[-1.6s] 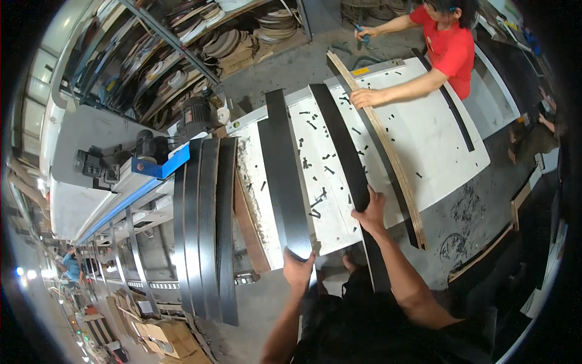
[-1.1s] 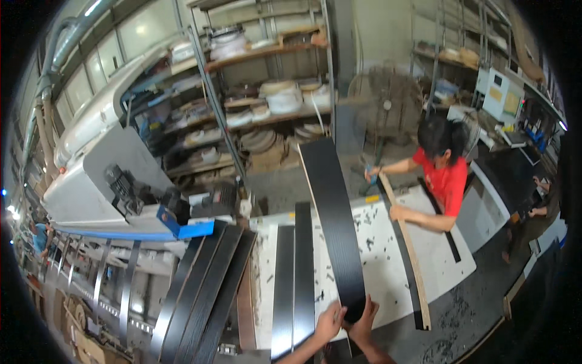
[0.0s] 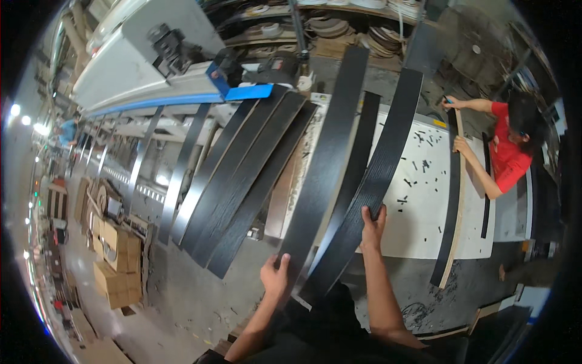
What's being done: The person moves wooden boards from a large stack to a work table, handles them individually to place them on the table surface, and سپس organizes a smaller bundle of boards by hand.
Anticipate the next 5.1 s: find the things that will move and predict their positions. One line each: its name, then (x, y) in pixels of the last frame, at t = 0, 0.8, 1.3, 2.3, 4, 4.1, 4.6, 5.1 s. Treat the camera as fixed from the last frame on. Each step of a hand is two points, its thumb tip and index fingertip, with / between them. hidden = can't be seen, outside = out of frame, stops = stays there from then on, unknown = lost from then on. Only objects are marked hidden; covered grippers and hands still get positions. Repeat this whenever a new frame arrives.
long black board: (377, 182) (181, 237) (121, 226) (97, 253) hidden hidden (105, 243) (105, 243)
long black board: (327, 173) hidden hidden hidden (154, 262) (154, 262) (251, 223) (288, 222)
bundle of black boards: hidden hidden hidden hidden (171, 210) (171, 210) (215, 183) (244, 184)
left hand: (288, 256)/(281, 257) (185, 297)/(160, 283) (153, 295)/(142, 293) (111, 265)/(113, 272) (173, 259)/(176, 254) (178, 253)/(181, 248) (213, 181)/(212, 185) (223, 184)/(218, 185)
right hand: (364, 207)/(371, 202) (174, 234)/(180, 223) (124, 253)/(132, 243) (165, 246)/(177, 249) (194, 290)/(200, 290) (196, 291)/(202, 291) (294, 283)/(309, 289) (282, 248)/(286, 248)

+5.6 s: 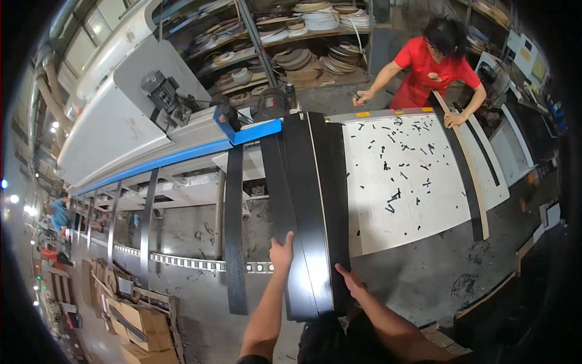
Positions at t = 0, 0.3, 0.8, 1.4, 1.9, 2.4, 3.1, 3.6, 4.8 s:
long black board: (338, 209) (341, 203) (399, 185) (438, 162) (443, 162) (456, 163) (460, 168) (460, 168) hidden
bundle of black boards: (305, 214) (295, 213) (314, 214) (372, 189) (401, 176) (426, 175) (419, 167) (418, 167) (414, 187)
left hand: (292, 233)/(274, 239) (301, 231)/(287, 237) (303, 230)/(288, 237) (344, 224)/(326, 232) (378, 216)/(361, 223) (395, 222)/(382, 227) (397, 200)/(383, 208) (368, 234)/(342, 226) (357, 265)/(332, 254)
right hand: (337, 264)/(347, 263) (344, 272)/(353, 269) (393, 259)/(395, 260) (437, 218)/(449, 217) (441, 222)/(453, 220) (458, 212)/(469, 205) (394, 242)/(392, 237) (392, 240)/(400, 240) (440, 259)/(436, 269)

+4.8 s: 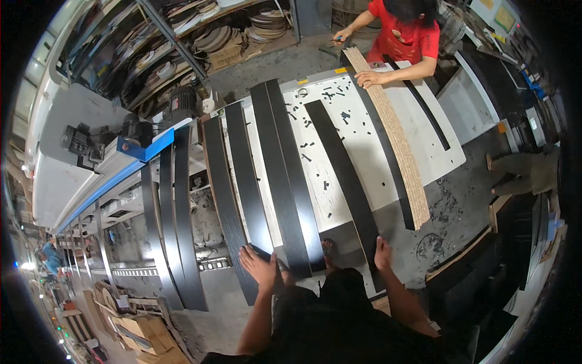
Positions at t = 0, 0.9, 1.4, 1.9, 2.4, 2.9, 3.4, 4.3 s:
long black board: (349, 182) (330, 169) (125, 205) (73, 321) (121, 342) (134, 347) (135, 339) hidden
left hand: (274, 254)/(245, 247) (359, 247)/(351, 248) (285, 294)/(281, 273) (151, 329)/(154, 325) (159, 353)/(168, 352) (157, 357)/(165, 360) (152, 346)/(158, 348) (160, 318)/(162, 314)
right hand: (377, 238)/(377, 246) (400, 249)/(396, 250) (315, 245)/(320, 235) (147, 339)/(144, 320) (158, 328)/(157, 324) (132, 318)/(130, 314) (181, 322)/(186, 322) (206, 345)/(212, 346)

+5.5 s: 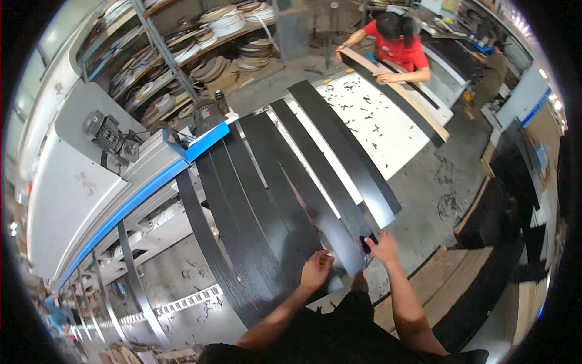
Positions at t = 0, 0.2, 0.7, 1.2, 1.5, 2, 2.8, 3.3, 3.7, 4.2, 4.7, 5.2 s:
bundle of black boards: (353, 150) (353, 150) (353, 150) (353, 150) (353, 150) (335, 146) (336, 152) (343, 141) (350, 136) (353, 137) (349, 136) (344, 131)
long black board: (323, 173) (317, 172) (306, 170) (317, 165) (314, 164) (309, 154) (332, 145) (336, 146) hidden hidden hidden hidden
long black board: (305, 191) (305, 191) (304, 181) (314, 178) (309, 171) (304, 159) (331, 144) (337, 144) hidden hidden hidden hidden
long black board: hidden hidden (275, 203) (275, 203) (275, 203) (275, 203) (275, 203) (275, 203) (275, 203) (306, 185) (296, 196) (288, 189)
long black board: hidden hidden hidden hidden hidden hidden hidden hidden (280, 190) (300, 182) (298, 191) (302, 175)
left hand: (330, 259)/(325, 254) (333, 243)/(324, 240) (341, 229)/(320, 225) (341, 216)/(328, 222) (344, 211)/(331, 213) (337, 194)/(324, 198) (362, 181)/(349, 188) (370, 178)/(360, 177) (346, 202)/(329, 197) (334, 219)/(309, 218) (336, 238)/(330, 252) (353, 232)/(340, 241)
right hand: (364, 240)/(378, 233) (351, 237)/(359, 231) (341, 237)/(339, 242) (360, 228)/(362, 226) (353, 232)/(353, 232) (370, 210)/(375, 210) (378, 207)/(382, 203) (378, 203)/(379, 201) (376, 199)/(383, 186) (380, 196)/(386, 180) (377, 196)/(384, 180) (375, 202)/(382, 188)

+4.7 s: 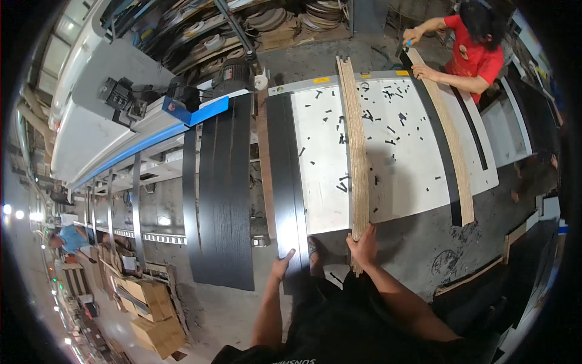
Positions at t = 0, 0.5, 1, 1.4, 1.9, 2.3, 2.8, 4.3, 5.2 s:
long black board: (291, 187) (279, 180) (326, 154) (355, 154) hidden hidden hidden hidden hidden
long black board: (282, 188) (282, 180) (328, 156) (351, 156) hidden hidden hidden hidden hidden
long black board: hidden hidden (252, 190) (252, 190) (256, 172) (293, 161) (346, 153) hidden hidden
left hand: (293, 248)/(287, 255) (304, 256)/(292, 254) (344, 212)/(334, 214) (328, 220)/(320, 212) (278, 221)/(255, 210) (303, 200)/(279, 197) (328, 201)/(322, 189) (338, 183)/(335, 177) (320, 251)/(314, 243)
right hand: (352, 235)/(370, 223) (345, 239)/(364, 229) (347, 234)/(364, 230) (344, 235)/(368, 220) (349, 234)/(374, 221) (344, 235)/(371, 223) (342, 236)/(373, 219) (345, 232)/(369, 222) (426, 200)/(444, 184)

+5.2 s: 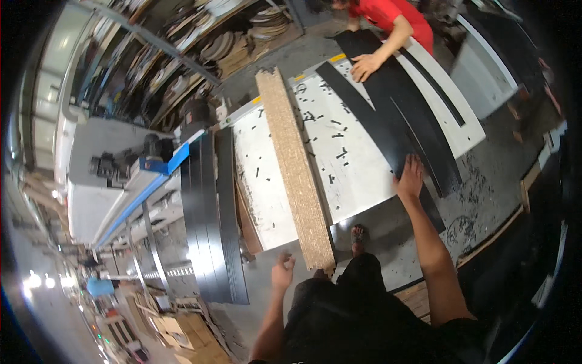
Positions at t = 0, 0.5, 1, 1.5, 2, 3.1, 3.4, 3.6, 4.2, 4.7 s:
long black board: (387, 136) (351, 169) (105, 285) (128, 316) (172, 344) (168, 343) hidden hidden hidden hidden
long black board: (227, 214) (227, 214) (227, 214) (227, 214) (227, 214) (227, 214) (227, 214) (227, 214) (227, 214) (252, 231)
left hand: (293, 257)/(287, 251) (304, 263)/(289, 249) (269, 318)/(235, 286) (195, 330)/(189, 334) (204, 348)/(207, 353) (187, 331)/(185, 333) (201, 306)/(200, 301) (191, 298)/(192, 294) (215, 283)/(217, 281) (250, 263)/(225, 249)
right hand: (395, 177)/(409, 154) (377, 215)/(396, 187) (197, 312)/(185, 263) (183, 326)/(178, 311) (176, 319)/(171, 310) (186, 338)/(187, 329) (202, 339)/(206, 332) (210, 340)/(216, 332) (261, 334)/(273, 328) (289, 291)/(302, 280)

